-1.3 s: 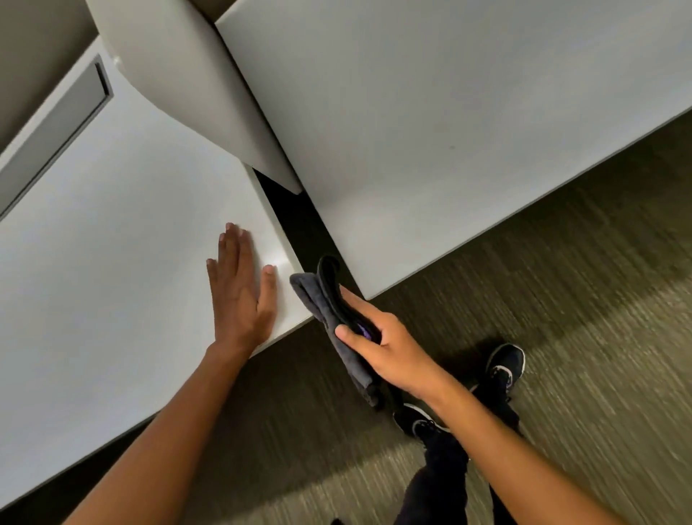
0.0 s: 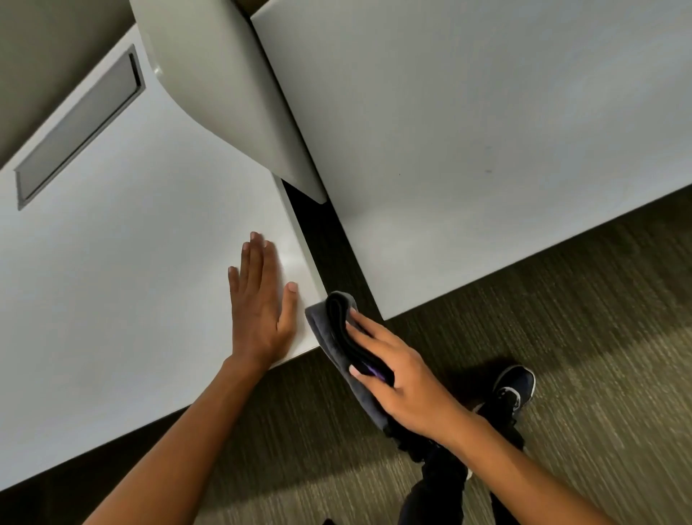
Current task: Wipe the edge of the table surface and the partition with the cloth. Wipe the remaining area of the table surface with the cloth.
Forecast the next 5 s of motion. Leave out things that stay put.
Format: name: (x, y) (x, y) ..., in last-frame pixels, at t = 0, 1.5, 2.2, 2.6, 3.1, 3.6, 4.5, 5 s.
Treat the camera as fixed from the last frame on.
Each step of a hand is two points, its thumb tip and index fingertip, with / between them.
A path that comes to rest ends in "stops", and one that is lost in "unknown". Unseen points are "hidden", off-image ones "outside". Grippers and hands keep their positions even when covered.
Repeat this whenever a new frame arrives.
dark gray folded cloth: (353, 357) (326, 306) (334, 330) (326, 360) (256, 383) (262, 355) (197, 345) (218, 337)
left hand: (289, 283)/(267, 243) (289, 283)/(265, 244) (290, 284)/(265, 243) (284, 286)/(260, 244) (162, 344)/(138, 310) (143, 360)/(131, 321) (146, 357)/(136, 321) (147, 356)/(138, 321)
right hand: (352, 369)/(345, 316) (321, 297)/(323, 257) (327, 325)/(333, 285) (319, 362)/(348, 324) (245, 387)/(283, 367) (244, 372)/(249, 336) (181, 377)/(158, 337) (210, 376)/(214, 330)

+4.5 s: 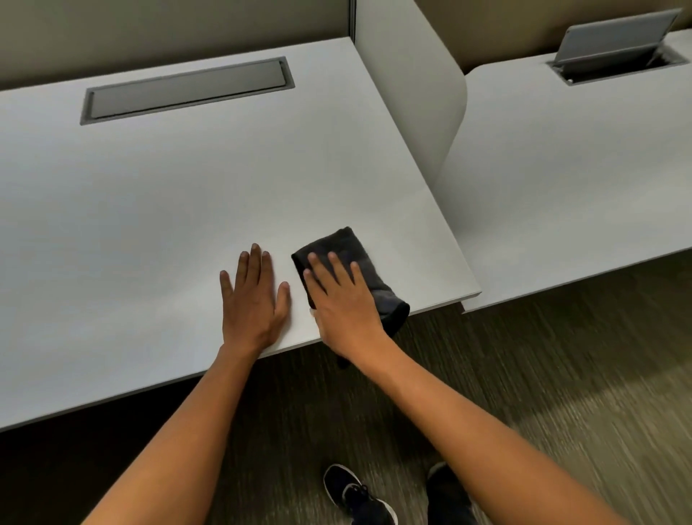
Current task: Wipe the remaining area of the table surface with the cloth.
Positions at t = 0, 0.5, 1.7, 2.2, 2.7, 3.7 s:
dark gray folded cloth: (349, 279) (380, 273) (331, 243) (367, 126) (340, 56) (336, 47)
left hand: (283, 283)/(262, 252) (282, 283)/(262, 253) (265, 175)/(247, 164) (273, 166)/(248, 150) stops
right hand: (314, 310)/(309, 264) (361, 307)/(368, 270) (327, 286)/(313, 242) (361, 150)/(358, 112) (331, 70)/(333, 43) (309, 68)/(328, 42)

